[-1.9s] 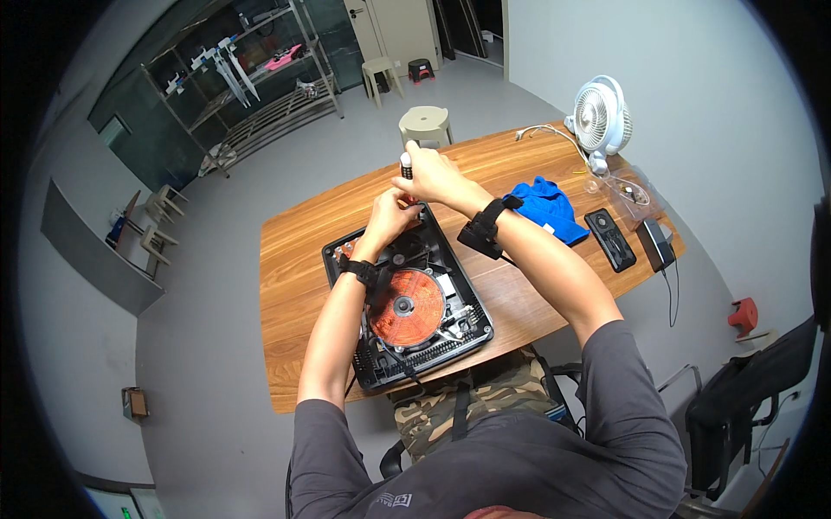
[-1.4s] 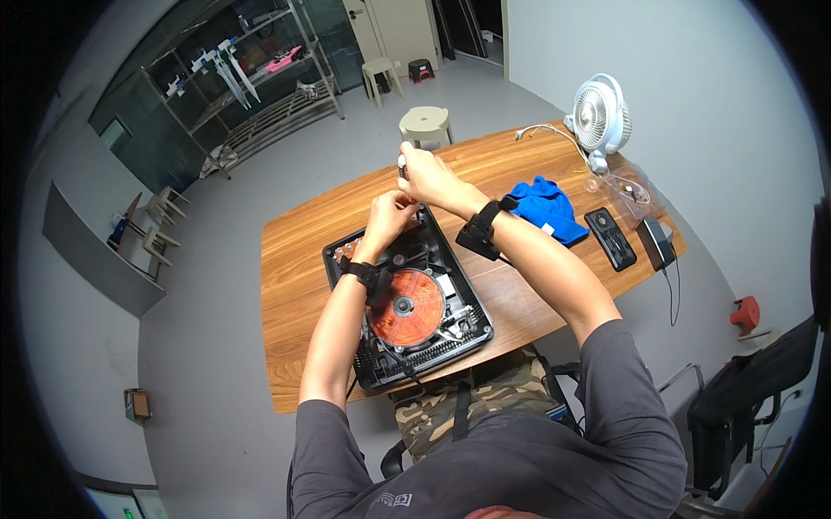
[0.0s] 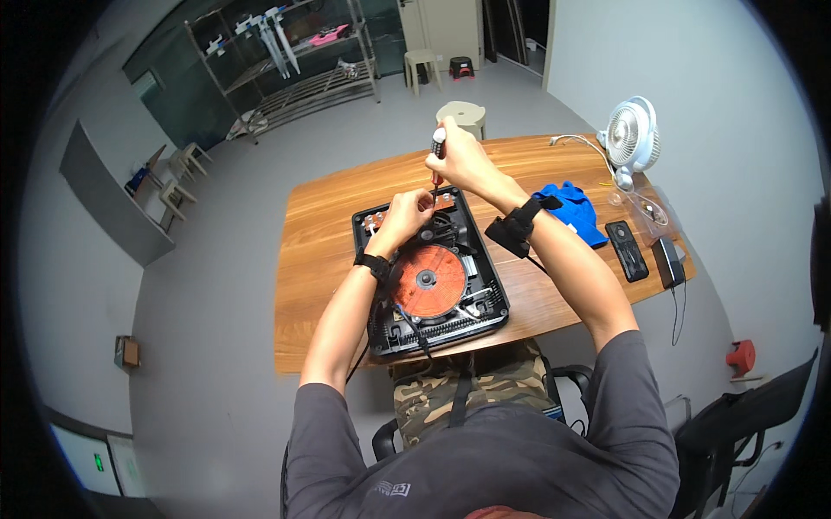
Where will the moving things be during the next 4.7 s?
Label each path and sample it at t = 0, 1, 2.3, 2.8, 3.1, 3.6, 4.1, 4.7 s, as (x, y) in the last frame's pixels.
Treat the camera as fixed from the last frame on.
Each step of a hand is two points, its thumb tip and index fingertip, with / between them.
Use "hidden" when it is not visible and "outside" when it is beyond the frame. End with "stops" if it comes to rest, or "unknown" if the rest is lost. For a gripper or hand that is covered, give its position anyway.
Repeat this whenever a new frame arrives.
screwdriver with stars-and-stripes handle: (438, 158) (375, 188) (401, 147) (451, 148) (449, 151) stops
left hand: (431, 211)/(430, 201) (343, 289)/(342, 288) (371, 215)/(370, 205) (454, 174)/(451, 162) (449, 172)/(448, 166) stops
right hand: (431, 155)/(441, 132) (369, 188)/(375, 167) (392, 139)/(402, 123) (443, 145)/(454, 128) (440, 151)/(451, 134) stops

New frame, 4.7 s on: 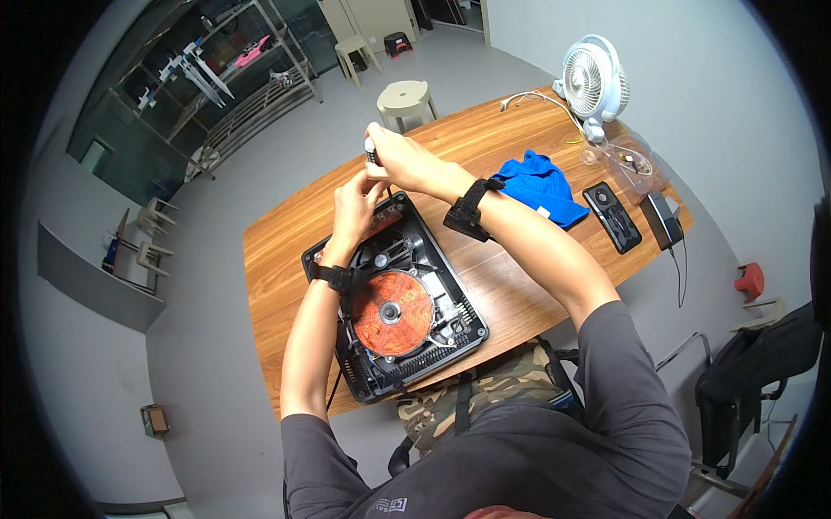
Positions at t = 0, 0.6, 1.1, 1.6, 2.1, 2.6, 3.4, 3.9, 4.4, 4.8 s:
screwdriver with stars-and-stripes handle: (374, 161) (360, 161) (360, 167) (355, 165) (356, 163) stops
right hand: (369, 165)/(376, 142) (357, 170)/(364, 147) (351, 168)/(368, 155) (360, 168)/(363, 155) (354, 169)/(361, 147) (357, 173)/(360, 152) (359, 165)/(353, 143) stops

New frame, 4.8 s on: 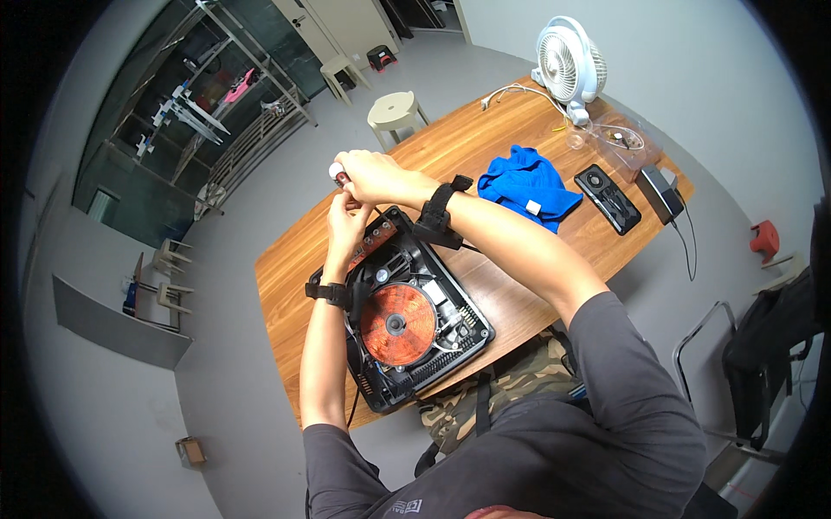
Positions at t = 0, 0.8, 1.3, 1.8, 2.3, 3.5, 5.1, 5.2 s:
screwdriver with stars-and-stripes handle: (345, 183) (348, 190) (342, 190) (300, 220) (252, 283) (266, 356) (486, 236) (487, 237)
left hand: (372, 199)/(361, 195) (366, 200)/(355, 195) (364, 197)/(351, 195) (326, 226)/(315, 225) (274, 282)/(271, 284) (284, 361)/(278, 361) (363, 347)/(357, 340) (364, 348)/(358, 340)
right hand: (344, 189)/(341, 170) (359, 198)/(386, 210) (365, 191)/(382, 204) (367, 247)/(365, 230) (327, 291)/(329, 285) (337, 332)/(334, 330) (476, 242)/(496, 241) (475, 243)/(495, 243)

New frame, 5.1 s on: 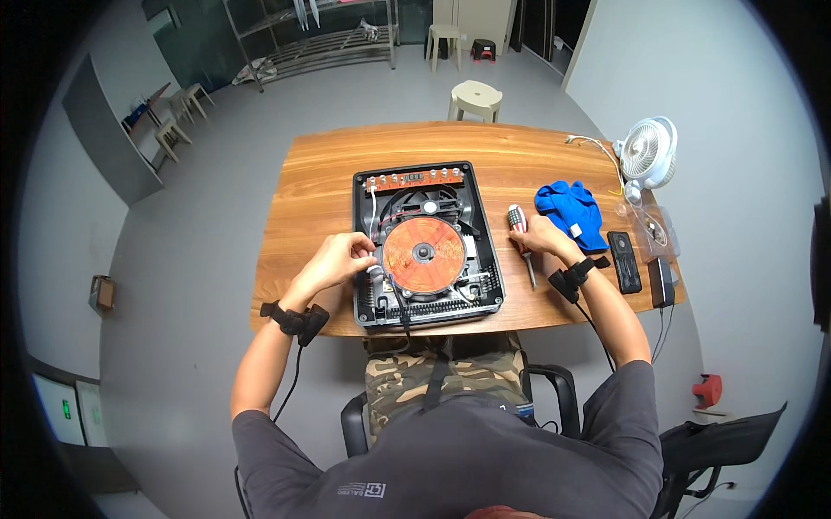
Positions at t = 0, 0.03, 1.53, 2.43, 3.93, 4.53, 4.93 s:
screwdriver with stars-and-stripes handle: (521, 235) (521, 236) (472, 192) (472, 188) (453, 182) (461, 178) (460, 178)
left hand: (373, 261)/(369, 252) (374, 263)/(370, 253) (416, 246)/(417, 231) (459, 206)/(462, 194) (461, 208)/(454, 195) stops
right hand: (511, 234)/(525, 244) (510, 235)/(524, 245) (461, 198)/(474, 162) (459, 196)/(473, 162) (454, 188)/(453, 155) (459, 177)/(456, 156) (457, 187)/(451, 160)

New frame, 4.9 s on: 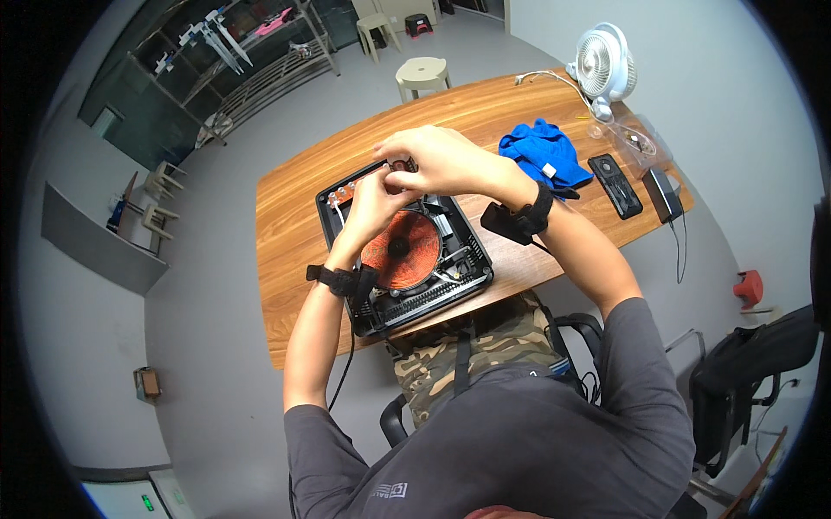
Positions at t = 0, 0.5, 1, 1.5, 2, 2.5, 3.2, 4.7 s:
right hand: (395, 178)/(380, 154) (395, 174)/(383, 154) (395, 172)/(376, 149) (392, 179)/(380, 147) (400, 171)/(386, 141) (397, 175)/(383, 141) (406, 166)/(396, 133) (407, 174)/(411, 151)

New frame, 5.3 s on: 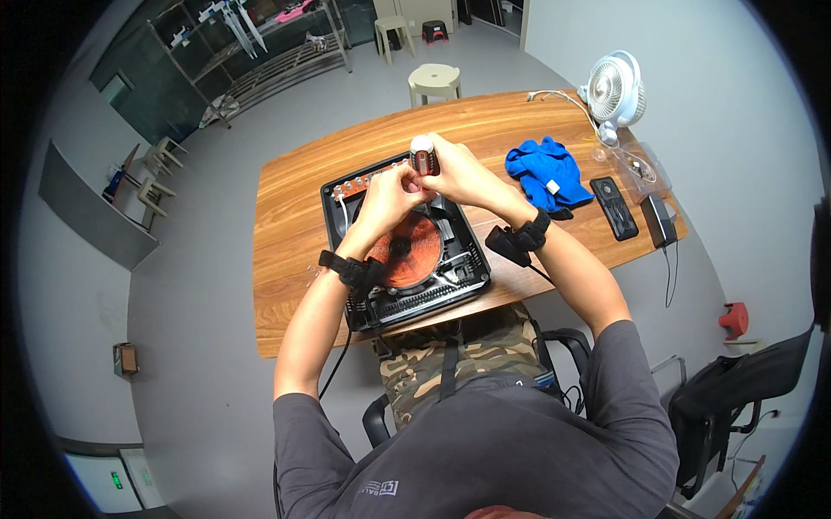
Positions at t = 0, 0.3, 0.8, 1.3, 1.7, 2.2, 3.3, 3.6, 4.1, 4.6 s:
screwdriver with stars-and-stripes handle: (425, 165) (422, 165) (424, 165) (419, 165) (419, 164) (422, 163) (435, 159) (441, 159) (397, 187) (388, 199)
left hand: (428, 196)/(417, 188) (428, 196)/(415, 188) (429, 194)/(418, 186) (426, 195)/(419, 184) (429, 194)/(420, 185) (426, 197)/(416, 185) (425, 211)/(419, 208) (423, 208)/(417, 207) (326, 240)/(321, 243) (317, 258)/(315, 258)
right hand: (420, 177)/(423, 155) (418, 178)/(422, 156) (419, 179)/(421, 155) (416, 177)/(420, 148) (412, 178)/(420, 156) (413, 172)/(419, 148) (429, 170)/(436, 142) (434, 169)/(440, 140) (385, 199)/(395, 167) (378, 214)/(388, 186)

